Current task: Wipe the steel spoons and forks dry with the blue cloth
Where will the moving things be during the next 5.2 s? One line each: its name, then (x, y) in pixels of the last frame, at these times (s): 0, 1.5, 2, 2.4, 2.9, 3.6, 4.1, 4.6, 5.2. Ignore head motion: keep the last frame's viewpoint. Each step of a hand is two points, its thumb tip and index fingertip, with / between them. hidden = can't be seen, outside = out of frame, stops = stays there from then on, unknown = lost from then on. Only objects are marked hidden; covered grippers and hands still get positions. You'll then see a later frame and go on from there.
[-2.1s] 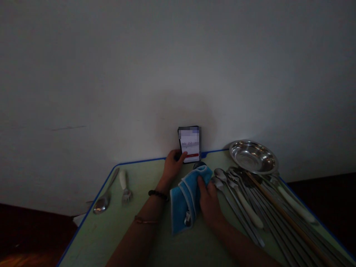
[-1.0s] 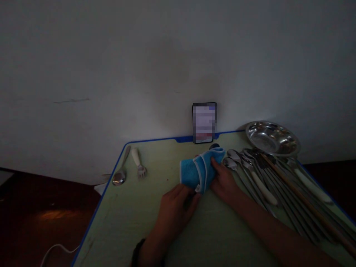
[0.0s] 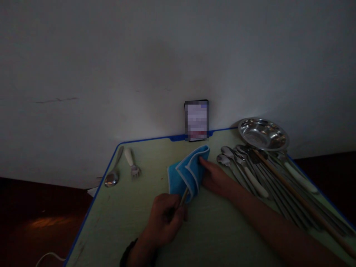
blue cloth: (189, 172) (193, 163) (191, 167) (194, 162) (192, 168) (194, 166) (196, 167) (191, 171) (199, 161)
long steel spoon: (185, 193) (187, 183) (186, 188) (187, 182) (187, 184) (190, 184) (191, 184) (182, 178) (181, 175)
left hand: (183, 206)/(180, 223) (184, 194)/(184, 204) (183, 199)/(183, 209) (183, 193)/(181, 209) (185, 196)/(184, 210) (186, 199)/(186, 212) (188, 200)/(187, 214) (172, 185)/(170, 205) (167, 185)/(164, 207)
right hand: (199, 157)/(191, 158) (207, 151)/(200, 151) (198, 160)/(196, 157) (203, 153)/(198, 151) (199, 157)/(195, 158) (200, 158)/(197, 158) (205, 154)/(200, 158) (198, 170)/(197, 160) (212, 152)/(202, 144)

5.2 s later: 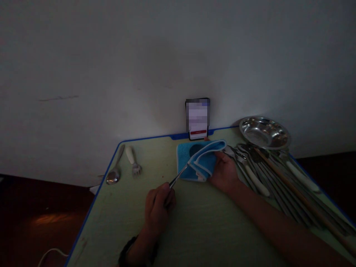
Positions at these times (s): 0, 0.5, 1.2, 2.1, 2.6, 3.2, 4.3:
blue cloth: (199, 159) (206, 171) (196, 172) (196, 171) (197, 172) (196, 168) (198, 171)
long steel spoon: (181, 173) (185, 172) (187, 178) (187, 179) (187, 182) (188, 182) (190, 184)
left hand: (168, 183)/(165, 205) (171, 184)/(169, 205) (176, 189)/(174, 210) (180, 190)/(178, 210) (181, 192)/(179, 211) (182, 192)/(179, 211) (188, 193)/(185, 210)
right hand: (213, 150)/(202, 142) (211, 148)/(202, 146) (199, 159)/(198, 161) (201, 162)/(200, 160) (200, 159)/(199, 160) (200, 157)/(199, 155) (202, 155)/(202, 157)

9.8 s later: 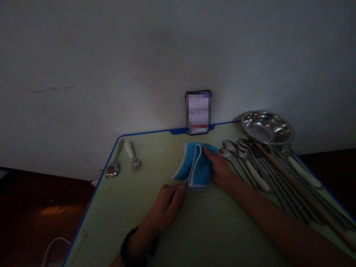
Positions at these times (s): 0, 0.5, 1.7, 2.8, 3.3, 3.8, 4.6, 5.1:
blue cloth: (196, 163) (196, 165) (199, 169) (197, 166) (201, 166) (205, 169) (201, 167) (200, 166)
right hand: (202, 147)/(200, 148) (199, 151)/(199, 148) (204, 156)/(204, 154) (200, 152)/(200, 152) (207, 161)/(208, 157) (208, 158)/(202, 149) (203, 160)/(202, 155) (201, 153)/(199, 154)

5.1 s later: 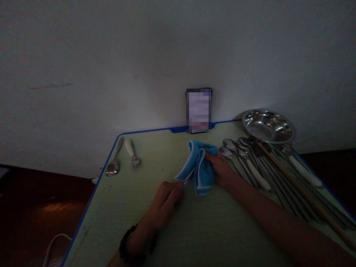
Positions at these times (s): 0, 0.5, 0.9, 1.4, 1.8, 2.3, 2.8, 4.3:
blue cloth: (200, 165) (197, 165) (194, 164) (193, 162) (194, 159) (194, 160) (208, 140) (204, 162)
long steel spoon: (188, 177) (186, 181) (183, 180) (181, 175) (184, 177) (182, 179) (182, 141) (185, 150)
left hand: (182, 184)/(178, 205) (184, 185)/(179, 208) (179, 182)/(175, 205) (175, 180)/(173, 202) (179, 182)/(176, 203) (180, 182)/(175, 204) (170, 152)/(166, 165) (174, 150)/(177, 149)
right hand: (201, 151)/(200, 152) (206, 145)/(203, 152) (211, 143)/(202, 149) (200, 151)/(199, 149) (203, 148)/(202, 145) (204, 146)/(199, 147) (210, 130)/(204, 117) (202, 157)/(200, 163)

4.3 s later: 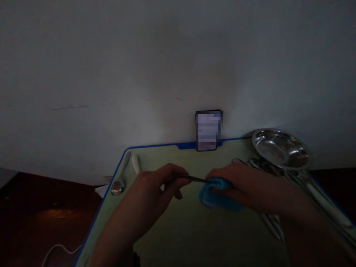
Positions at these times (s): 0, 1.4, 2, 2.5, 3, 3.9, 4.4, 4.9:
blue cloth: (218, 194) (220, 205) (239, 208) (234, 210) (226, 209) (209, 165) (211, 148) (232, 142)
long steel spoon: (197, 179) (200, 182) (206, 183) (205, 190) (191, 192) (208, 196) (220, 199) (222, 197)
left hand: (187, 182)/(189, 179) (196, 185)/(193, 191) (185, 185)/(186, 186) (192, 196)/(193, 199) (175, 192)/(173, 207) (213, 193)/(205, 215) (237, 217)/(229, 243) (240, 197)/(227, 224)
right hand: (215, 189)/(213, 193) (208, 192)/(208, 192) (221, 189)/(216, 184) (218, 197)/(217, 196) (207, 197)/(211, 194) (228, 150)/(220, 148) (230, 134)/(215, 133) (245, 133)/(223, 133)

